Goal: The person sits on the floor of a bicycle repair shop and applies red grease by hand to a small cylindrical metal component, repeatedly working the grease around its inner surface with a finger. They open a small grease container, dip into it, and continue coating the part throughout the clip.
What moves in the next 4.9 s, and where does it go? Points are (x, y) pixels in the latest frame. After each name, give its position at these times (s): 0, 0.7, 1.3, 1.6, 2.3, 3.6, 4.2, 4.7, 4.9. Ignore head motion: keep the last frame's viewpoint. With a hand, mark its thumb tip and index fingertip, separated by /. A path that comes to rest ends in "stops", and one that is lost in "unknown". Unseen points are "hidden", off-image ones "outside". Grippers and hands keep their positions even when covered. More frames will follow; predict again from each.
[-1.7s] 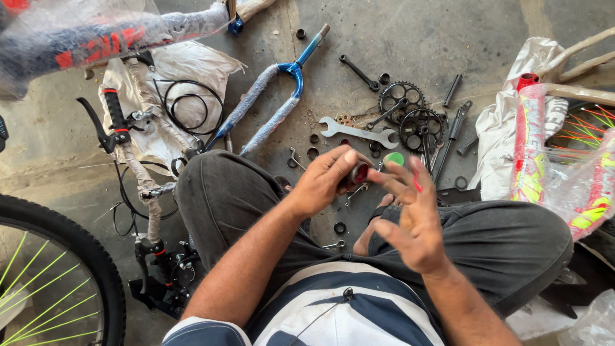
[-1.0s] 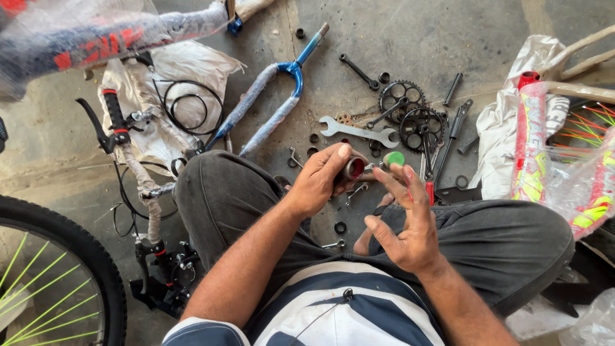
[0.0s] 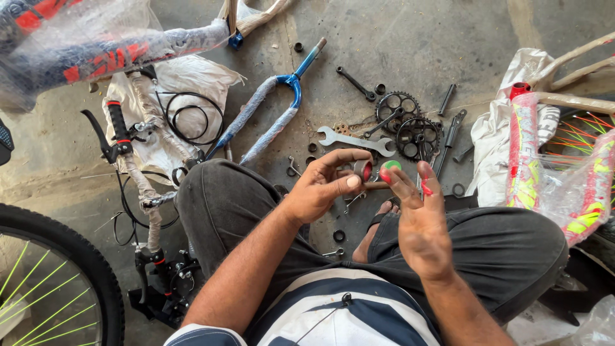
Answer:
small threaded metal bearing cup: (363, 171) (357, 178) (363, 179) (366, 174) (343, 144) hidden hidden hidden hidden
small threaded metal bearing cup: hidden hidden hidden hidden (352, 163) (345, 133) (366, 173) stops
left hand: (354, 176)/(366, 156) (351, 161)/(366, 174) (356, 184)/(365, 167) (357, 188)/(355, 165) (347, 157)/(345, 131) (364, 131)/(356, 127) (361, 180)/(366, 160) (364, 184)/(364, 161) (368, 189)/(365, 166)
right hand: (408, 236)/(421, 162) (360, 217)/(382, 184) (427, 227)/(399, 167) (417, 238)/(426, 166) (430, 173)/(495, 119) (453, 148)/(467, 95) (367, 220)/(403, 178) (370, 221)/(395, 159) (361, 219)/(388, 154)

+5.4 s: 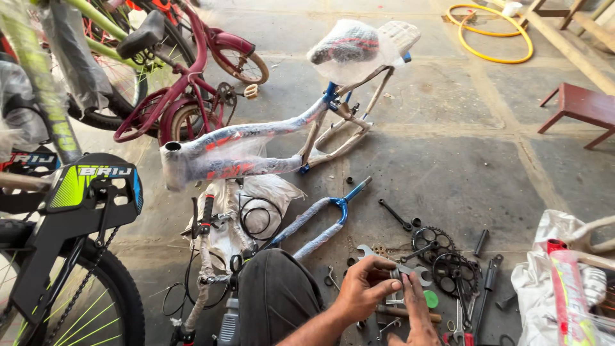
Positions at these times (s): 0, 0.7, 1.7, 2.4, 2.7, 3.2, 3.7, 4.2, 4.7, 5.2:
small threaded metal bearing cup: (396, 275) (396, 279) (396, 281) (403, 290) (394, 280) (395, 277) (402, 296) (402, 292) (401, 293) (400, 288)
left hand: (397, 285)/(393, 268) (392, 290)/(395, 269) (395, 294)/(394, 273) (402, 303)/(400, 282) (395, 291)/(392, 274) (392, 284)/(395, 269) (397, 302)/(405, 284) (396, 303)/(401, 281) (393, 303)/(398, 287) (394, 302)/(394, 282)
right hand: (392, 331)/(407, 273) (417, 340)/(408, 293) outside/(412, 282) (387, 333)/(419, 273) (402, 332)/(415, 279) (417, 322)/(416, 292) (409, 328)/(424, 294) (405, 333)/(425, 300) (403, 336)/(429, 292) (403, 336)/(428, 295)

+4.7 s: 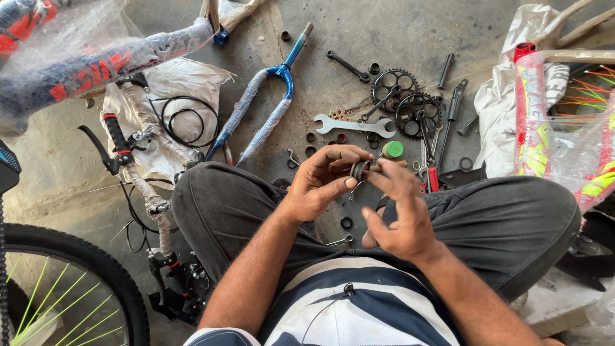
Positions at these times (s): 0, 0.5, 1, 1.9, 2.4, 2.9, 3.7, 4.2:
small threaded metal bearing cup: (360, 170) (358, 164) (362, 168) (360, 154) (366, 156) (365, 155) (355, 149) (355, 150)
left hand: (353, 183)/(355, 165) (354, 181)/(351, 161) (356, 182)/(353, 167) (354, 169)/(347, 152) (362, 173)/(353, 151) (360, 169)/(353, 147) (354, 162)/(349, 142) (350, 167)/(343, 140)
right hand: (368, 210)/(390, 161) (368, 210)/(390, 165) (380, 207)/(392, 157) (374, 201)/(374, 160) (364, 205)/(380, 134) (361, 188)/(379, 130) (371, 215)/(360, 193) (381, 207)/(387, 149)

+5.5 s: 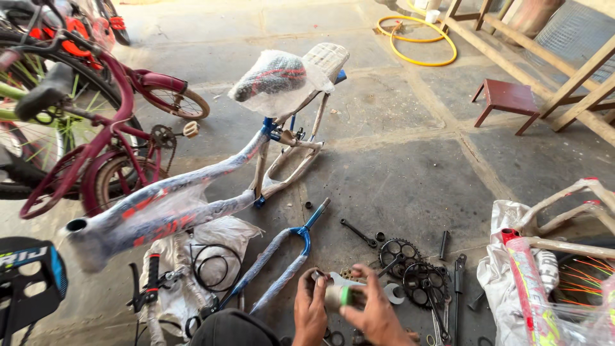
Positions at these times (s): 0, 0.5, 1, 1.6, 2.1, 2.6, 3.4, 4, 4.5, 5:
small threaded metal bearing cup: (316, 277) (324, 282) (324, 279) (320, 281) (327, 283) (328, 290) (362, 297) (366, 306) (368, 326) (363, 330)
small cream grease jar: (333, 296) (335, 311) (339, 316) (338, 317) (344, 320) (346, 326) (404, 319) (396, 319) stops
green jar lid: (346, 297) (366, 330) outside outside outside (355, 329) (405, 314) (399, 316) stops
left hand: (323, 279)/(322, 270) (314, 279)/(329, 281) (313, 280)/(329, 278) (311, 282)/(324, 275) (320, 284)/(329, 277) (329, 293)/(331, 282) (360, 309)/(360, 285) (360, 313)/(367, 291) (358, 331)/(371, 306) (356, 339)/(369, 314)
right hand: (346, 308)/(357, 264) outside/(368, 313) outside/(347, 322) outside/(358, 320) outside/(357, 334) outside/(373, 298) (393, 304)/(414, 272) (393, 324)/(372, 303) outside/(392, 324) outside/(383, 325)

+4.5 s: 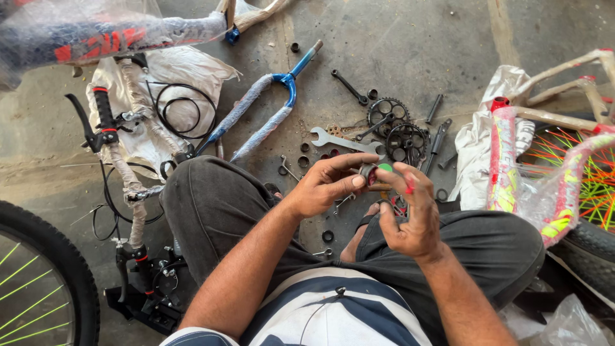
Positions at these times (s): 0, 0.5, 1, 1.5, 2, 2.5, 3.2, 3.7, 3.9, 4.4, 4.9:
small threaded metal bearing cup: (369, 175) (365, 178) (367, 176) (360, 162) (341, 176) (341, 177) (342, 177) (343, 178) (343, 178) (346, 178) (347, 182)
left hand: (360, 179)/(374, 157) (358, 185)/(372, 164) (359, 188)/(367, 163) (355, 173)/(360, 150) (366, 181)/(361, 165) (367, 182)/(364, 167) (360, 174)/(361, 165) (362, 180)/(361, 169) (358, 178)/(358, 169) (356, 181)/(358, 174) (363, 186)/(361, 183)
right hand: (385, 199)/(405, 173) (372, 205)/(393, 173) (384, 214)/(411, 169) (398, 199)/(408, 167) (413, 198)/(399, 165) (403, 201)/(394, 166) (404, 200)/(394, 167) (402, 201)/(393, 168) (398, 202)/(392, 168) (373, 200)/(408, 161) (371, 185)/(402, 160)

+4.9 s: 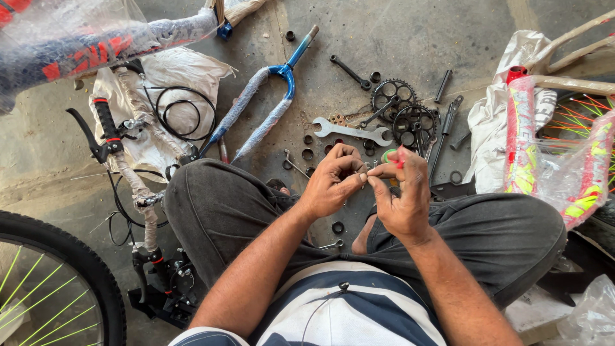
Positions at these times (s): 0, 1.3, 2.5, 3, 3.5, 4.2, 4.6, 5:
small threaded metal bearing cup: (348, 175) (351, 179) (354, 182) (358, 180) (378, 176) (392, 172) stops
left hand: (364, 177)/(363, 174) (372, 182)/(372, 178) (371, 185)/(374, 183) (350, 160)/(357, 164) (350, 163)/(358, 164) (132, 231)/(104, 220) (37, 274)/(16, 259) (47, 250)/(32, 252)
right hand: (373, 176)/(401, 149) (383, 176)/(419, 143) (395, 173)/(417, 145) (355, 192)/(406, 161) (370, 187)/(433, 156) (388, 183)/(444, 156) (391, 179)/(426, 162) (393, 184)/(407, 169)

